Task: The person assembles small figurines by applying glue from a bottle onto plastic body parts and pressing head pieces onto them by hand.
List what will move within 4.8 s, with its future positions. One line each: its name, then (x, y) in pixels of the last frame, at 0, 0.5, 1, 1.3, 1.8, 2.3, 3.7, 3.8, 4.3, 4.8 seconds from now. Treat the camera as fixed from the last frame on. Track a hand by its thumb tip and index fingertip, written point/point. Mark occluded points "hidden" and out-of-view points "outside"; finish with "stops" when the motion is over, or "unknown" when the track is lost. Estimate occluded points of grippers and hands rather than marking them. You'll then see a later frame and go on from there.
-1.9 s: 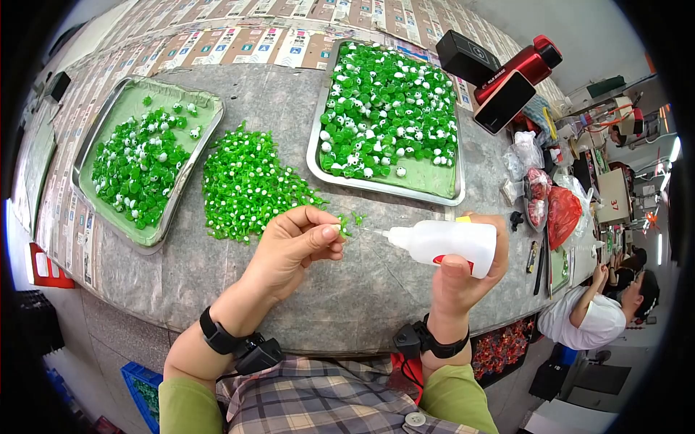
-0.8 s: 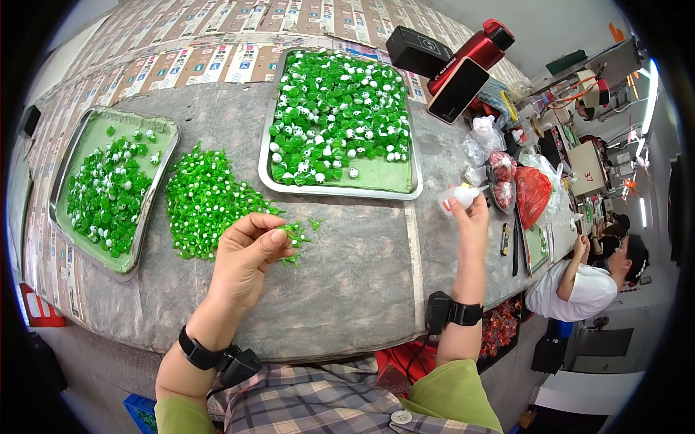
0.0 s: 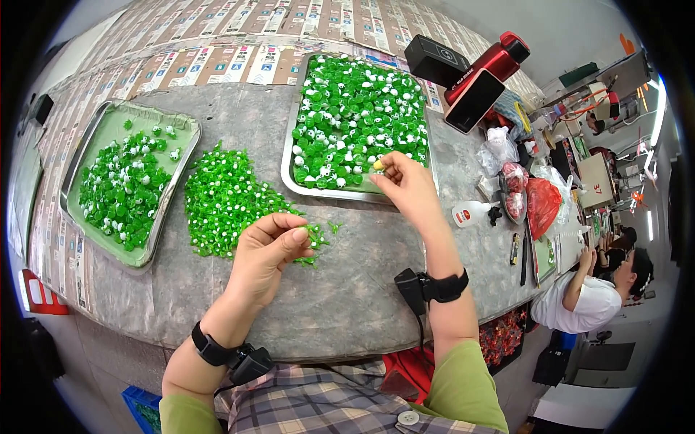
small green figurine body: (309, 231) (317, 237) (319, 237) (320, 240) (324, 244) (325, 251) hidden hidden hidden hidden
green and white figurine head: (378, 173) (331, 231) (333, 234) (328, 239) (332, 241) (334, 249) hidden hidden hidden hidden
small green figurine body: hidden hidden hidden hidden hidden hidden (334, 254) (334, 257) (308, 239) (311, 241)
left hand: (300, 230)/(303, 222) (307, 237)/(312, 230) (306, 235)/(308, 229) (311, 241)/(312, 234) (315, 246)/(316, 238) (320, 255)/(316, 248) (326, 258)/(337, 242) (324, 261)/(333, 246) (303, 239)/(302, 227) (302, 240)/(305, 232)
right hand: (377, 181)/(384, 171) (337, 242)/(337, 221) (340, 245)/(341, 223) (335, 250)/(335, 229) (341, 249)/(340, 232) (340, 254)/(330, 234) (339, 249)/(339, 245) (340, 252)/(337, 248) (471, 215)/(486, 205) (466, 221)/(466, 189)

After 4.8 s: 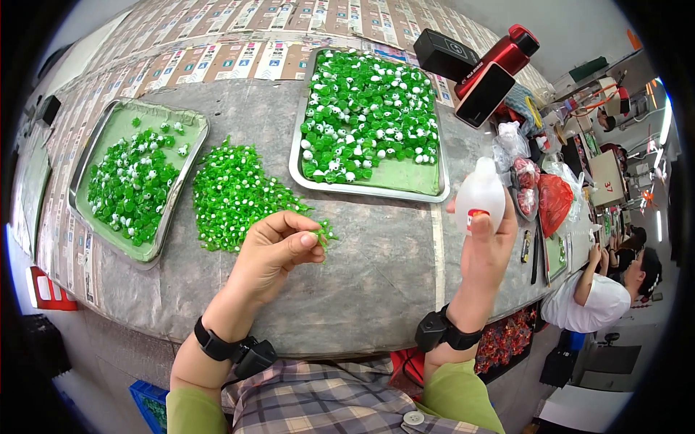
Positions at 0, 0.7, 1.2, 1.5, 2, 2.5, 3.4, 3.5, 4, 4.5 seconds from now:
white glue bottle with red label: (481, 200) (412, 246) (418, 238) (419, 240) (407, 242) (484, 193) (477, 210) stops
small green figurine body: (320, 235) (323, 237) (322, 234) (321, 234) (318, 231) (314, 228) (316, 222) (313, 222) (326, 239) (328, 236)
green and white figurine head: hidden hidden hidden hidden hidden hidden (374, 155) (374, 153) (340, 236) (339, 237)
right hand: (477, 217)/(478, 184) (391, 268)/(428, 225) (407, 257)/(436, 218) (410, 259)/(441, 220) (394, 258)/(424, 225) (483, 195)/(491, 181) (377, 160)/(379, 149) (377, 160)/(379, 148) (349, 241)/(341, 227) (346, 246)/(341, 227)

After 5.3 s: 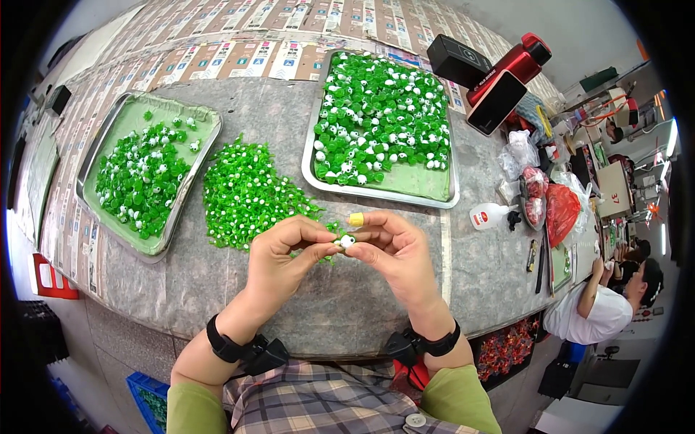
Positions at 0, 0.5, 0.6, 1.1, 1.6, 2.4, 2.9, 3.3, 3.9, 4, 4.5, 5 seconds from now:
white glue bottle with red label: (488, 217) (488, 217) (488, 217) (488, 217) (488, 217) (499, 205) (420, 249) (416, 248) (421, 238) (426, 240) (418, 246) (492, 203)
small green figurine body: (338, 243) (336, 242) (331, 230) hidden hidden hidden hidden hidden hidden hidden hidden hidden
green and white figurine head: (347, 241) (345, 238) (339, 227) hidden hidden hidden hidden hidden hidden hidden hidden hidden
small green figurine body: hidden hidden hidden (341, 237) (331, 232) (331, 233) (330, 235) (330, 234) (330, 231) (331, 231) (328, 231) (324, 229)
left hand: (331, 248)/(329, 238) (332, 247)/(328, 239) (324, 234)/(319, 229) (228, 184)/(255, 178) (324, 236)/(329, 228) (318, 231)/(321, 227) (319, 230)/(323, 228) unknown
right hand: (355, 247)/(353, 226) (352, 243)/(343, 226) (359, 229)/(352, 215) (352, 240)/(359, 232) (392, 226)/(401, 223) (494, 212)/(498, 192) (399, 271)/(439, 233) (392, 265)/(433, 231) (401, 252)/(438, 223) (405, 255)/(441, 224) (402, 260)/(433, 232) (493, 208)/(502, 194)

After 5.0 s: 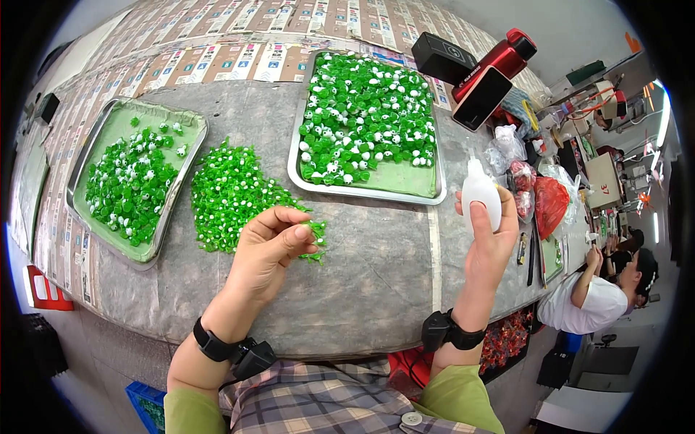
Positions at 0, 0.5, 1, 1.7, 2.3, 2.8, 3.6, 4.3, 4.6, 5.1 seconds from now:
white glue bottle with red label: (480, 199) (475, 217) stops
small green figurine body: (313, 229) (312, 227) (308, 227) (326, 241) (327, 238) (330, 243) (333, 251) hidden hidden hidden
green and white figurine head: hidden hidden (364, 174) (338, 244) (338, 238) (340, 240) (341, 247) hidden hidden hidden
small green figurine body: hidden hidden hidden hidden hidden hidden hidden hidden (322, 226) (329, 240)
left hand: (302, 226)/(306, 218) (302, 227)/(305, 218) (299, 224)/(303, 217) (314, 241)/(319, 232) (316, 237)/(318, 230) (320, 243)/(321, 235) (328, 255)/(326, 246) (137, 184)/(156, 161) (212, 185)/(238, 173) (320, 234)/(336, 237)
right hand: (481, 203)/(490, 189) (503, 207)/(525, 200) (369, 181)/(374, 173) (344, 248)/(336, 233) (347, 245)/(344, 226) (347, 248)/(348, 232) (349, 248)/(339, 234) (349, 227)/(349, 220) (332, 228)/(336, 220) (340, 243)/(339, 231)

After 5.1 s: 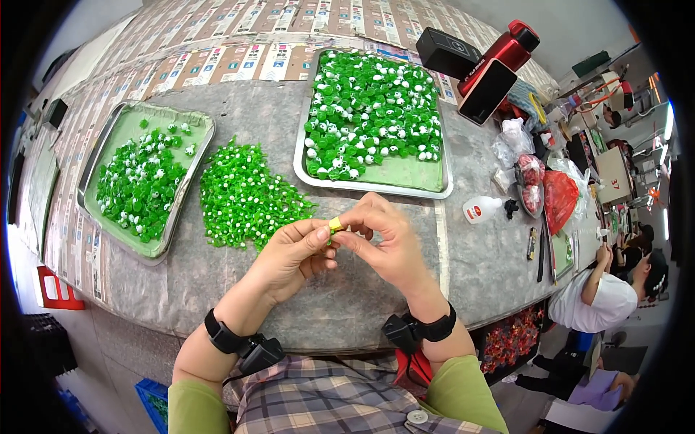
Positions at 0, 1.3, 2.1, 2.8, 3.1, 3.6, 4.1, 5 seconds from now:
white glue bottle with red label: (480, 209) (425, 230) (414, 229) (409, 236) (444, 223) (476, 206) stops
small green figurine body: (331, 233) (325, 230) (324, 227) (323, 227) (320, 225) (318, 224) (317, 219) (326, 225)
green and white figurine head: hidden hidden hidden hidden hidden hidden (380, 159) (343, 221)
left hand: (322, 228)/(338, 230) (312, 226)/(316, 224) (311, 224)/(314, 228) (312, 227)/(313, 218) (311, 225)/(313, 217) (307, 222)/(310, 214) (306, 219)/(309, 213) (312, 225)/(317, 219)
right hand: (342, 235)/(340, 224) (421, 249)/(447, 209) (393, 242)/(425, 214) (387, 246)/(423, 221) (440, 232)/(461, 208) (469, 208)/(481, 192) (382, 165)/(389, 155) (350, 232)/(347, 211)

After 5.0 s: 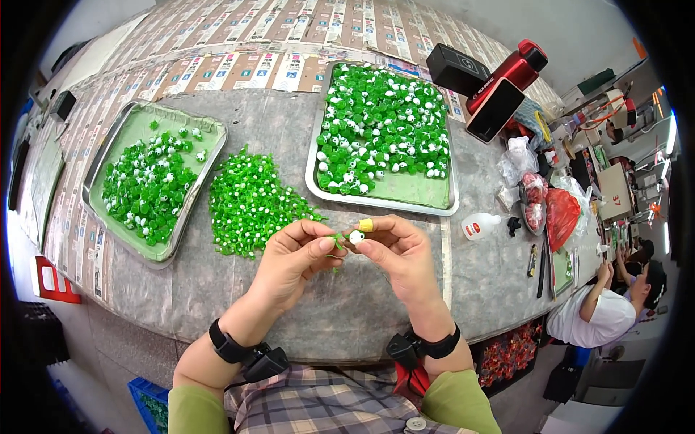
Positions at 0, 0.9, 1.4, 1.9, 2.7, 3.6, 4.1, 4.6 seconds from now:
white glue bottle with red label: (479, 226) (479, 226) (479, 226) (479, 226) (476, 225) (415, 225) (365, 242) (424, 230)
small green figurine body: (339, 240) (344, 255) (209, 179) hidden hidden hidden hidden hidden
green and white figurine head: (356, 237) (351, 251) (207, 174) hidden hidden hidden hidden hidden
small green figurine body: hidden hidden hidden (341, 250) (331, 243) (339, 248) (331, 244) (325, 237)
left hand: (326, 239)/(330, 233) (339, 259)/(337, 252) (205, 193)/(218, 179) (318, 237)/(320, 229) (323, 241)/(321, 234) (329, 247)/(333, 235) (326, 244)/(329, 233) (318, 235)/(321, 231)
right hand: (363, 247)/(361, 227) (359, 257)/(350, 238) (355, 253)/(354, 243) (350, 257)/(354, 248) (479, 231)/(493, 217) (416, 247)/(404, 204) (359, 268)/(364, 228) (411, 254)/(422, 215)

